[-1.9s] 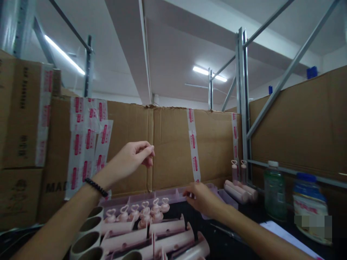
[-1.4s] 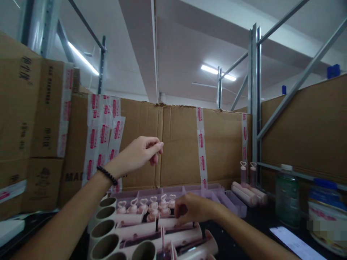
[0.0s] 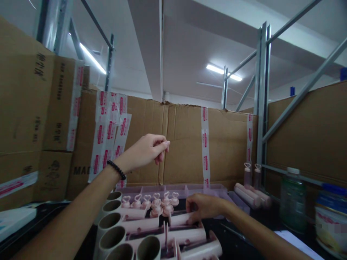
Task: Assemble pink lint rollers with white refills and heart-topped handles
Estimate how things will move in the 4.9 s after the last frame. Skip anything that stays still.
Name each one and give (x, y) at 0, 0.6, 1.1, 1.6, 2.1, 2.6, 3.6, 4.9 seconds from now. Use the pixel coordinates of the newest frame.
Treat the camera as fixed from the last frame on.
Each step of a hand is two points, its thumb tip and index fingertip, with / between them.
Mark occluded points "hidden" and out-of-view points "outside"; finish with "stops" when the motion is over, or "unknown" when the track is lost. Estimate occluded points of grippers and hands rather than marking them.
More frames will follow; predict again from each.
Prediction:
pink lint roller frame: (183, 219) (189, 212) (190, 205) (192, 202) (195, 200) (194, 188) (167, 155) (165, 156)
pink heart-topped cap: hidden (168, 208) (168, 208) (168, 208) (168, 208) (168, 208) (168, 208) (184, 212)
left hand: (171, 144)/(167, 153) (172, 145)/(168, 153) (172, 145)/(168, 154) (173, 146)/(169, 154) (172, 147)/(169, 155) (173, 147)/(170, 155) (171, 157)/(171, 159) (169, 160)/(167, 162)
right hand: (190, 226)/(190, 216) (193, 214)/(192, 211) (193, 212)/(191, 206) (195, 206)/(195, 205) (196, 205)/(198, 202) (194, 190)/(197, 196) (168, 204)/(168, 203) (180, 196)/(178, 196)

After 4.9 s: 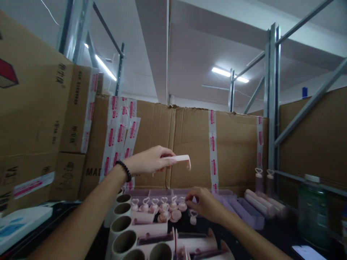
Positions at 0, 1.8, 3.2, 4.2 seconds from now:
pink lint roller frame: (175, 159) (201, 223) stops
white refill roll: hidden (182, 167) (180, 153) (183, 140)
round pink end plug: (164, 216) (179, 212) (195, 158) (198, 142)
left hand: (179, 163)/(177, 165) (175, 166)/(170, 162) (177, 151)/(172, 149) (176, 139)/(179, 136)
right hand: (189, 200)/(186, 201) (185, 212)/(182, 206) (195, 165)/(195, 154) (198, 144)/(197, 134)

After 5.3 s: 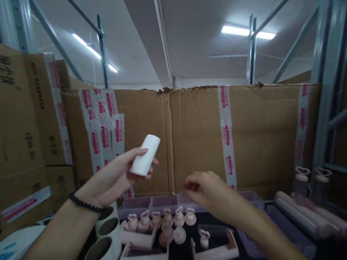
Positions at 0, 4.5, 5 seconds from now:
white refill roll: (145, 155) outside outside
round pink end plug: (179, 235) (206, 240) (216, 251)
right hand: (184, 193)/(181, 193) outside/(202, 254) outside/(210, 254)

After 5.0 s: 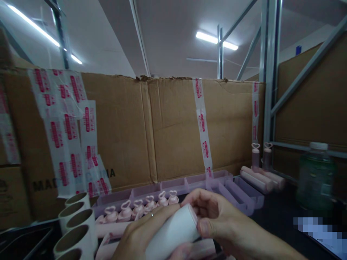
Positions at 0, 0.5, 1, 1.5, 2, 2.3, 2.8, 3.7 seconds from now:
pink lint roller frame: hidden (194, 224) (194, 224) (194, 224) (191, 226) (192, 217) (191, 192) (187, 207)
white refill roll: (172, 233) (176, 217) (157, 217) (151, 220) (149, 215) (145, 212) (151, 210) (168, 216)
round pink end plug: (194, 216) (194, 200) hidden hidden hidden hidden hidden hidden
right hand: (201, 240)/(186, 208) (195, 192)/(189, 195) (197, 202)/(195, 201) (195, 207)/(190, 203) (197, 229)/(194, 225) (195, 222)/(193, 220) (187, 180)/(184, 186) (180, 187)/(172, 196)

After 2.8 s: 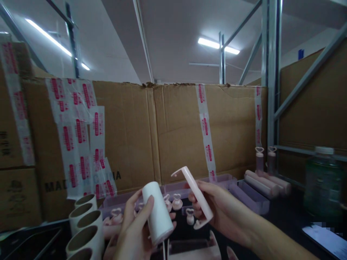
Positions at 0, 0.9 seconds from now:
pink lint roller frame: (196, 195) (192, 209)
white refill roll: (158, 212) (174, 218)
left hand: (159, 196)/(143, 187) (178, 199)/(158, 197)
right hand: (192, 183)/(189, 188) (186, 189)/(177, 198)

